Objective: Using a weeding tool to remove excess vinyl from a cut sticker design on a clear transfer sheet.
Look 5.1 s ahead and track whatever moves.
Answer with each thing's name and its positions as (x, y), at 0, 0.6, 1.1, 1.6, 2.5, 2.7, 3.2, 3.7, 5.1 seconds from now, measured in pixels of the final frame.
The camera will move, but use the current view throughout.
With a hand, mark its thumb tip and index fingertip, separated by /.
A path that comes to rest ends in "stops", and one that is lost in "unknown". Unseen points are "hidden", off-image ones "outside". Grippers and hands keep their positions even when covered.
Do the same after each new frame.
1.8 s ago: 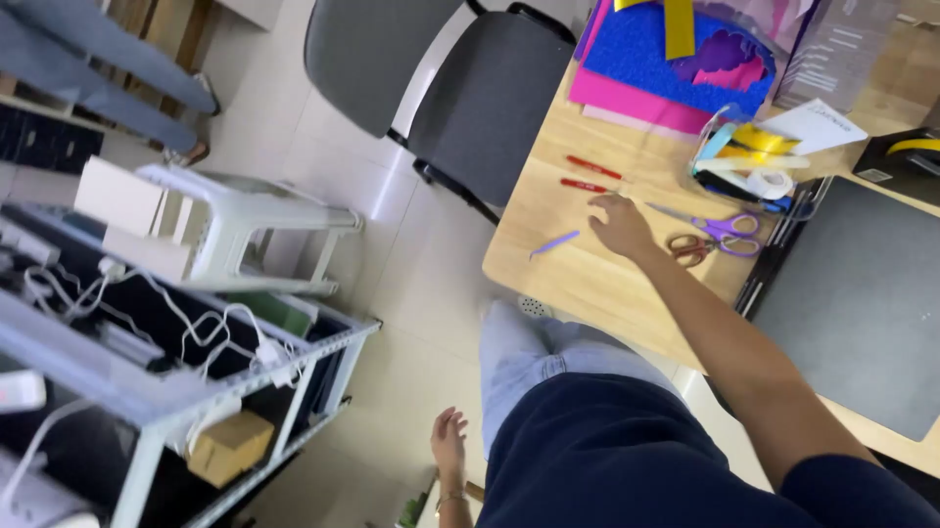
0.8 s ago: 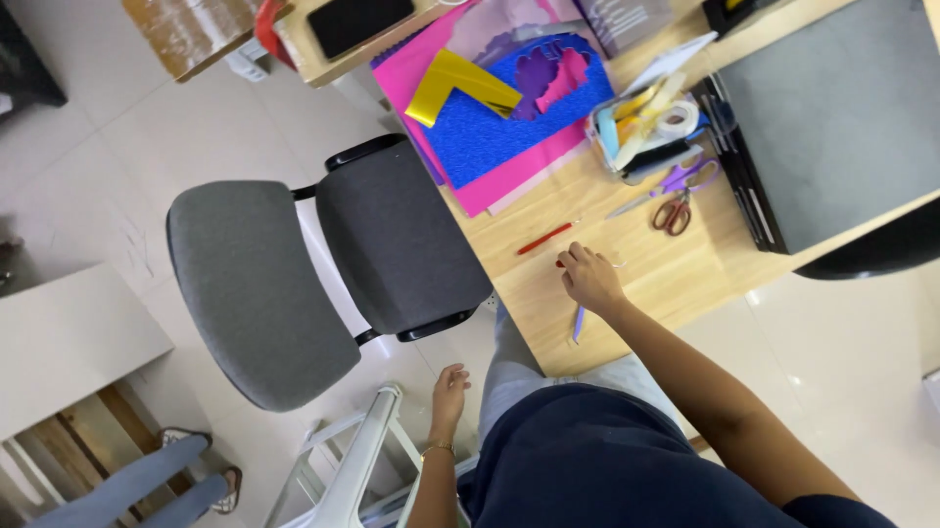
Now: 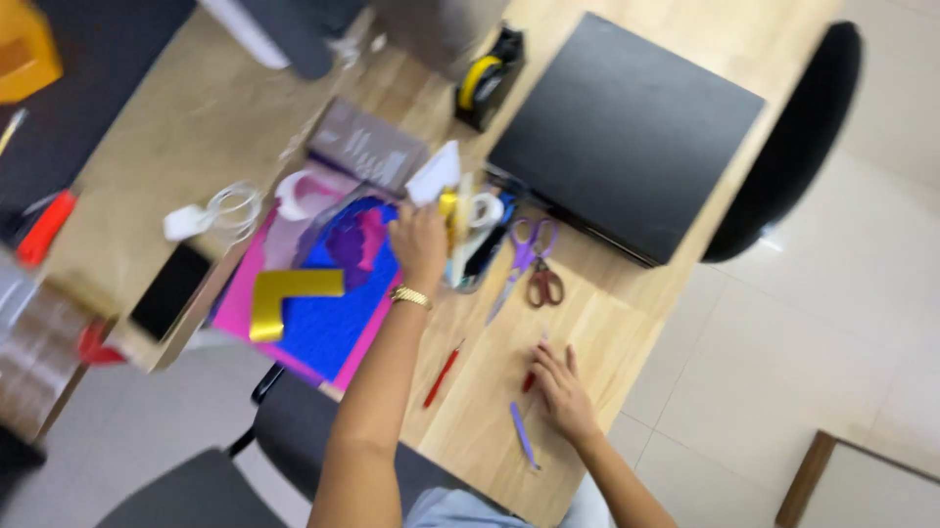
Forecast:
gold vinyl strip with white back: (449, 210) (451, 198) (417, 483) (394, 515) (483, 476) (483, 483) (493, 494) (445, 509) outside
white lettering decal on clear sheet: hidden hidden hidden hidden (458, 266) (466, 268) (432, 341) stops
left hand: (440, 219)/(436, 212) (432, 219)/(431, 209) (364, 508)/(375, 497) (345, 520)/(346, 518) (431, 292)/(434, 294) (437, 290)/(438, 294) (411, 393)/(425, 378) (410, 526)/(418, 519) outside
right hand: (540, 383)/(528, 367) (559, 390)/(564, 379) (437, 509)/(439, 500) outside (495, 517)/(493, 511) (496, 523)/(502, 519) outside outside outside

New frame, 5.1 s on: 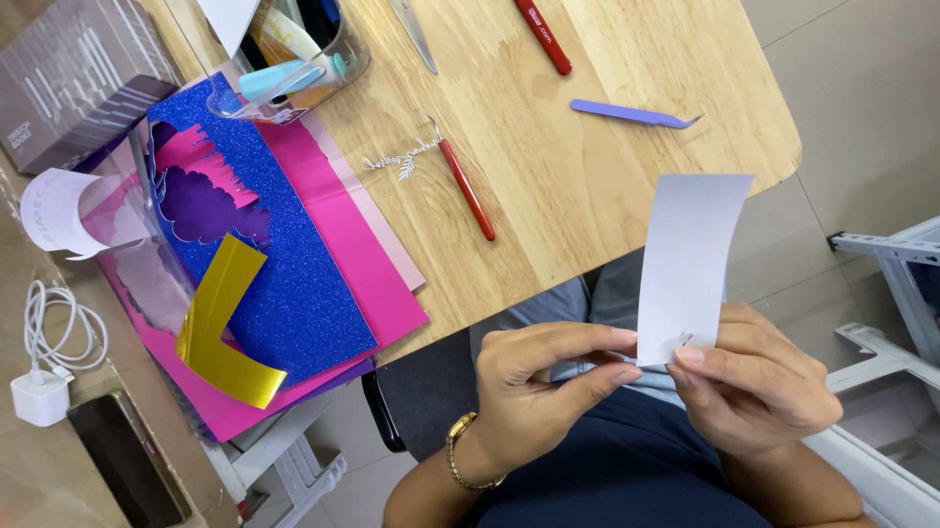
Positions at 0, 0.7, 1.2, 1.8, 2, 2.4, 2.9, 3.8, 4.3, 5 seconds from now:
gold vinyl strip with white back: (687, 268) (691, 272) (677, 294) (631, 267) (632, 283) (610, 282) (593, 296) (559, 234) (555, 224) (550, 216)
left hand: (637, 373)/(626, 340) (634, 367)/(624, 345) (617, 355)/(614, 294) (603, 327)/(607, 322) (616, 367)/(607, 342) (604, 346)/(595, 333) (594, 352)/(592, 339) (570, 274)/(573, 271) (565, 256)/(558, 258) (553, 245)/(550, 247)
right hand: (674, 360)/(690, 351) (667, 367)/(683, 358) (645, 363)/(660, 359) (631, 352)/(641, 343) (644, 351)/(652, 341) (632, 363)/(636, 352) (617, 374)/(617, 366) (598, 291)/(590, 284) (595, 287)/(581, 274) (593, 291)/(577, 272)

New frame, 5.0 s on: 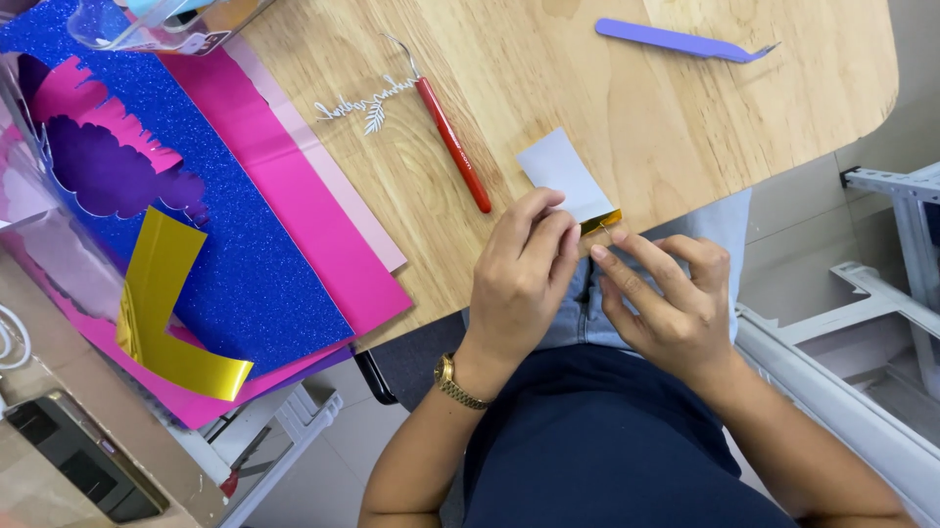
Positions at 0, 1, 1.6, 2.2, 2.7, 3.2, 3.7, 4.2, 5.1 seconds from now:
gold vinyl strip with white back: (567, 179) (562, 182) (585, 216) (578, 169) (569, 167) stops
slim red weeding hook: (451, 141) (451, 141) (471, 181) (784, 232) (752, 255) (754, 262) (748, 259) (748, 261) (755, 253)
left hand: (572, 220)/(568, 223) (568, 229)/(567, 226) (570, 238)/(575, 236) (587, 232)/(579, 236) (571, 207)/(574, 215) stops
right hand: (614, 271)/(597, 249) (611, 229)/(596, 223) (492, 128)/(482, 153) (737, 240)/(774, 232) (744, 270)/(779, 262) (757, 276)/(793, 267) (743, 268)/(779, 280) (740, 272)/(764, 284) (777, 264)/(779, 280)

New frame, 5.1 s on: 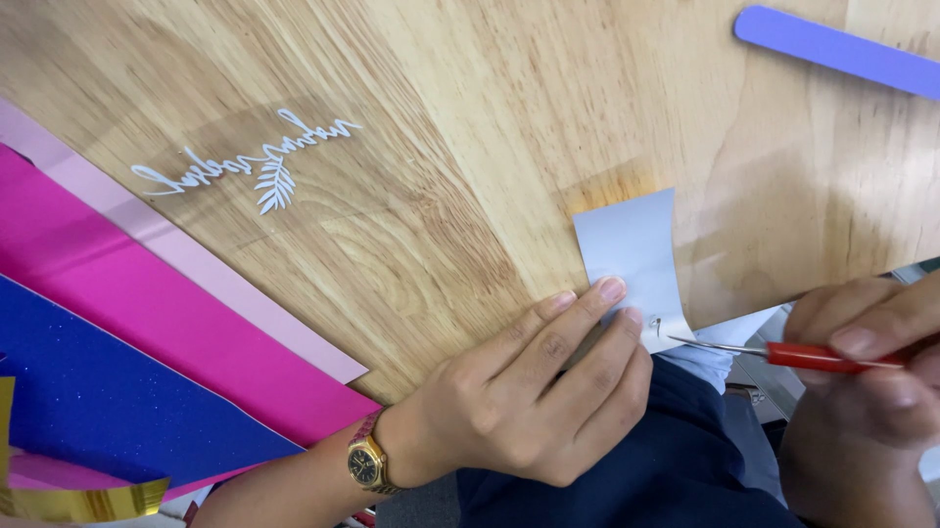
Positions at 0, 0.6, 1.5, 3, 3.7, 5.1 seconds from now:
gold vinyl strip with white back: (630, 265) (645, 270) (646, 263) (645, 263) (642, 266) (660, 291)
slim red weeding hook: (859, 362) (868, 393) (839, 400) (842, 406) (845, 408) (857, 435)
left hand: (637, 358)/(632, 352) (646, 348)/(651, 337) (631, 330)/(628, 319) (615, 309)/(623, 296) (598, 291)/(610, 288) (672, 367)/(678, 367)
right hand: (887, 383)/(873, 384) (803, 373)/(832, 371) (764, 349)/(780, 361) (761, 355)/(794, 365) (761, 356)/(807, 369) (787, 383)/(794, 390)

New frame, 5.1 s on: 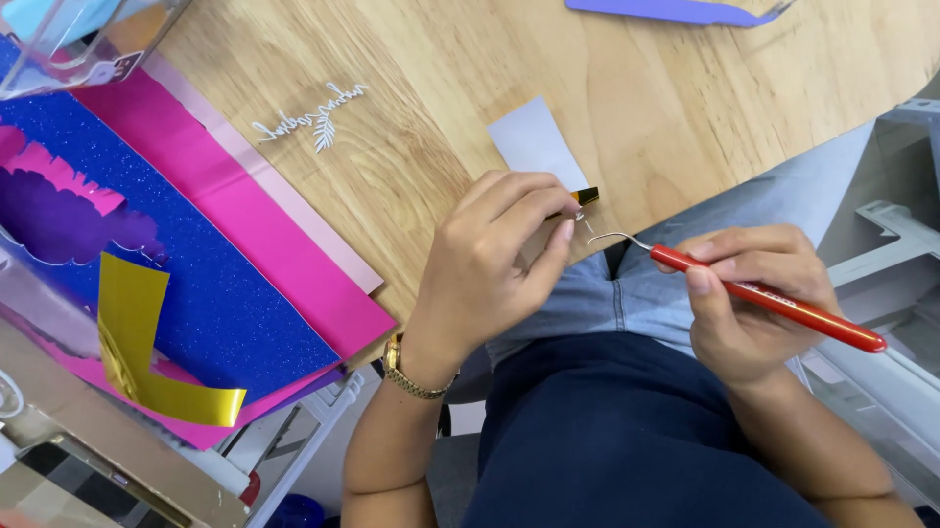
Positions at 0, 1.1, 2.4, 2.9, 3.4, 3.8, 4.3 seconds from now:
gold vinyl strip with white back: (543, 154) (538, 156) (535, 153) (528, 153) (527, 150) stops
slim red weeding hook: (761, 296) (748, 271) (722, 269) (721, 271) (723, 276) (756, 257) (734, 248)
left hand: (565, 213)/(569, 213) (556, 212)/(575, 204) (539, 187)/(557, 178) (573, 189)/(552, 198) (559, 175)/(559, 181) stops
right hand: (697, 260)/(710, 270) (685, 228)/(698, 259) (661, 230)/(682, 246) (657, 226)/(677, 245) (660, 231)/(685, 246) (697, 214)/(706, 231) (682, 206)/(717, 223)

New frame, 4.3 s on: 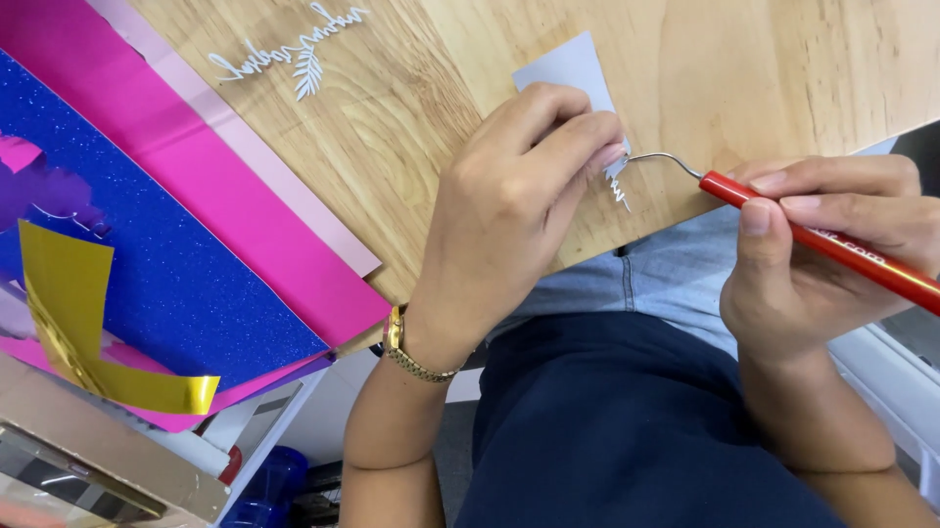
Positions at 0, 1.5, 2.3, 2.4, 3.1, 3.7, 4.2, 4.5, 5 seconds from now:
gold vinyl strip with white back: (573, 95) (580, 108) (611, 172) (610, 174) (618, 195) (617, 204) (616, 200) (626, 194) (622, 190)
slim red weeding hook: (822, 242) (883, 274) (730, 249) (733, 249) (734, 250) (737, 252) (743, 257) (755, 257) (766, 260)
left hand: (608, 140)/(608, 142) (619, 161)/(614, 160) (657, 208)/(661, 206) (659, 207)/(661, 209) (632, 202)/(636, 203) (622, 195)/(625, 190) (609, 174)/(615, 172) (616, 155)/(621, 152) (601, 130)/(606, 135)
right hand: (761, 187)/(800, 209) (936, 271)/(914, 271) (662, 237)/(663, 251) (664, 238)/(666, 257) (665, 244)/(670, 266) (669, 248)/(664, 263) (674, 253)/(669, 267) (687, 251)/(683, 267) (695, 257)/(690, 272)

